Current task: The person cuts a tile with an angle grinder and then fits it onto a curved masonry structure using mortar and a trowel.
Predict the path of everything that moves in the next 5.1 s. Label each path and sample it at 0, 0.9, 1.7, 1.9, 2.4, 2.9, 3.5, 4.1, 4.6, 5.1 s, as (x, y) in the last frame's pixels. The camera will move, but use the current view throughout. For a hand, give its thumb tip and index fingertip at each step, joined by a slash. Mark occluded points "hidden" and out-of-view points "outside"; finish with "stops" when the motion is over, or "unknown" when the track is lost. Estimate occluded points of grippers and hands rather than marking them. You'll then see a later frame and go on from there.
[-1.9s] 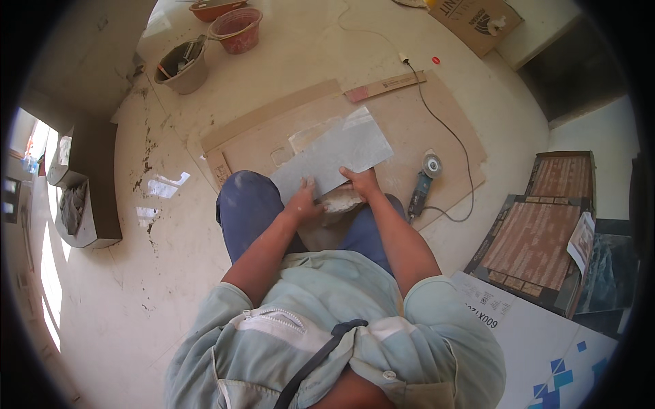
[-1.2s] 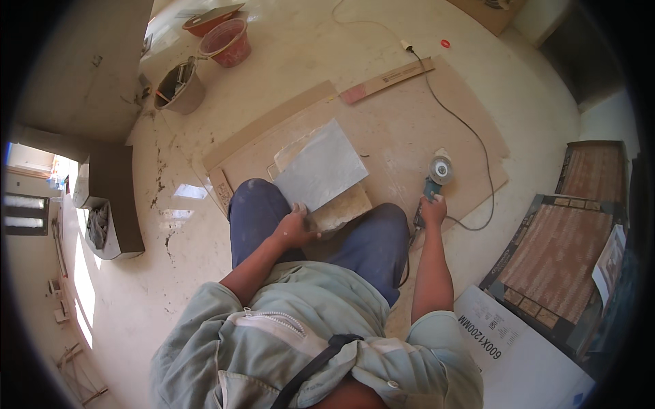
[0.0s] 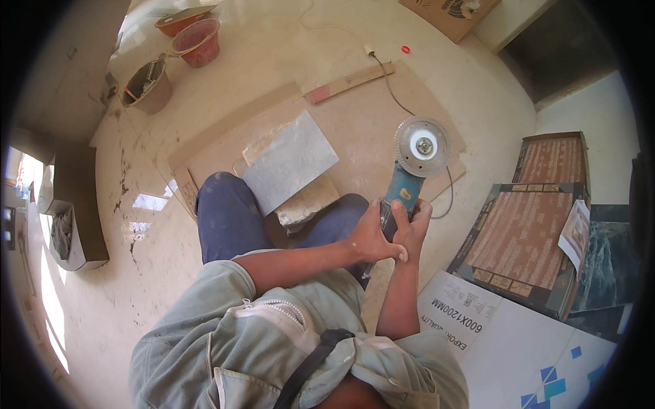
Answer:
teal corded angle grinder: (408, 179) (383, 179) (381, 180) (377, 179) (378, 182) (377, 175) (395, 183) (391, 194) (387, 198) (387, 199)
left hand: (408, 251)/(389, 201) (366, 245)/(366, 210) (367, 243)/(369, 213) (366, 243)/(367, 214) (364, 243)/(365, 216) (369, 240)/(363, 211) (386, 246)/(366, 211) (303, 196)/(272, 144) (302, 197)/(275, 143) unknown
right hand: (398, 200)/(409, 197) (406, 187)/(376, 173) (400, 183)/(375, 178) (397, 180)/(375, 175) (394, 182)/(374, 178) (373, 184)/(376, 183) (379, 188)/(387, 185) (383, 210)/(390, 192) (380, 214)/(387, 196) (379, 215)/(386, 197)

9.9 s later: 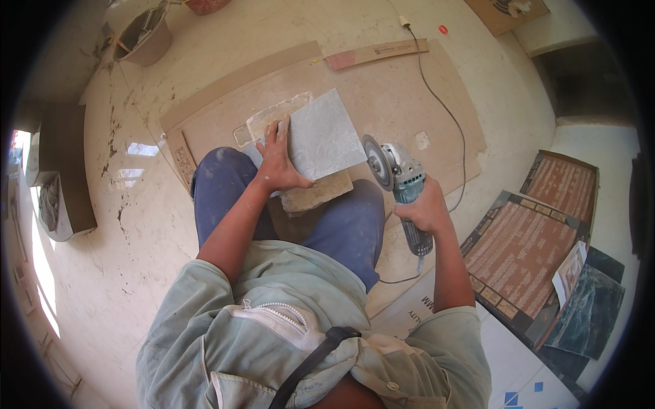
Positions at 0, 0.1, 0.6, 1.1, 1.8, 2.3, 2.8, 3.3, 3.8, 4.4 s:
teal corded angle grinder: (407, 191) (408, 191) (407, 189) (405, 185) (404, 180) (404, 176) (403, 173) (402, 169) (401, 166) (399, 163)
right hand: (398, 206)/(407, 184) (398, 206)/(407, 185) (399, 203)/(407, 183) (396, 200)/(406, 180) (396, 195)/(404, 177) (395, 191)/(404, 173) (395, 189)/(403, 172) unknown

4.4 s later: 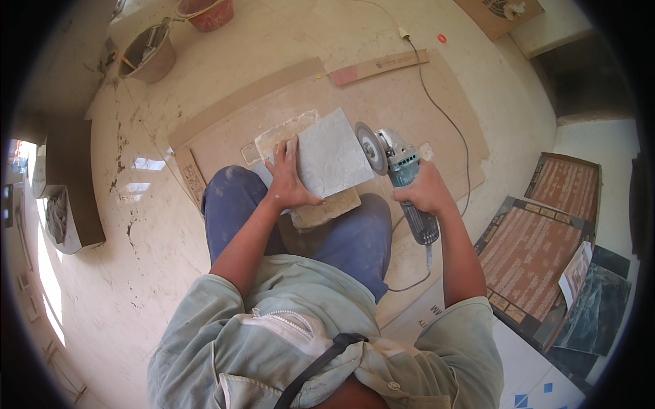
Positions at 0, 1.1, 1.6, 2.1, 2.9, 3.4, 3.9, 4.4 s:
teal corded angle grinder: (404, 177) (402, 170) (401, 167) (399, 165) (398, 157) (397, 155) stops
right hand: (397, 193)/(405, 173) (395, 186)/(403, 169) (395, 182)/(402, 168) (393, 181)/(402, 167) (393, 175)/(400, 162) (391, 172)/(398, 160) (390, 167)/(401, 162) (390, 166)/(399, 159)

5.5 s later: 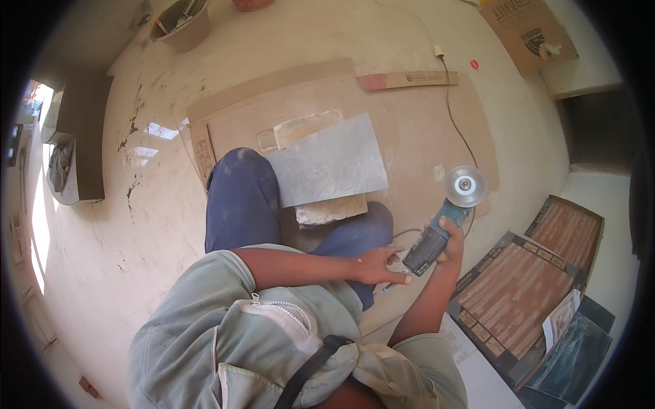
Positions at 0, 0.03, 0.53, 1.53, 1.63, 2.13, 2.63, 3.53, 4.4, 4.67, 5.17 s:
grey tapered tile: (327, 164) (327, 164) (327, 164) (327, 164) (327, 164) (327, 164) (327, 164) (321, 168) (154, 235) hidden hidden
teal corded angle grinder: (444, 222) (443, 223) (430, 214) (415, 190) (409, 189) (409, 194) (416, 195) (407, 203) stops
left hand: (401, 284)/(400, 259) (411, 279)/(406, 259) (416, 261)/(408, 250) (363, 279)/(374, 257) (340, 266)/(348, 245) (291, 229)/(294, 209) (248, 228)/(246, 205) (231, 250)/(226, 232) (236, 396)/(226, 371) (185, 395)/(193, 366) (81, 392)/(75, 366)
right hand: (442, 218)/(437, 216) (441, 219)/(435, 217) (428, 212)/(432, 214) (403, 201)/(414, 197) (399, 199)/(410, 196) (398, 203)/(411, 200) (413, 212)/(425, 211) (369, 148)/(377, 138) (198, 217)/(207, 197) (94, 382)/(91, 381) unknown

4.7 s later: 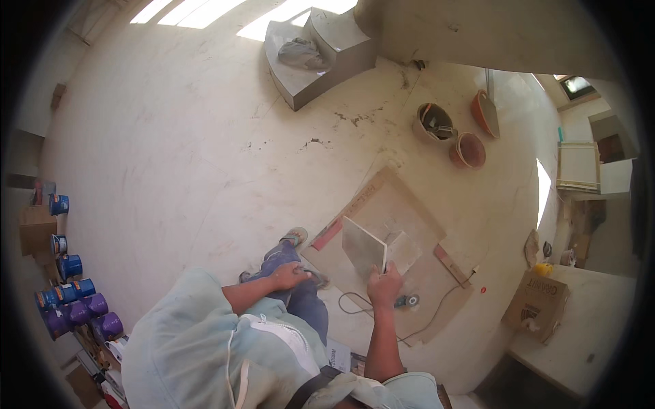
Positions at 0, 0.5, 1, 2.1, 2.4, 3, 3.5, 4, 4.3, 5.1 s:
grey tapered tile: (364, 249) (186, 192) (135, 126) (139, 49) (152, 24) outside outside outside outside outside
left hand: (308, 277)/(303, 267) (184, 182)/(223, 180) (120, 132)/(147, 116) (120, 48)/(133, 50) (137, 25)/(148, 14) outside outside outside outside outside
right hand: (372, 268)/(380, 271) (197, 221)/(196, 209) (141, 133)/(139, 126) (253, 39)/(258, 41) (235, 35)/(239, 38) outside outside outside outside outside

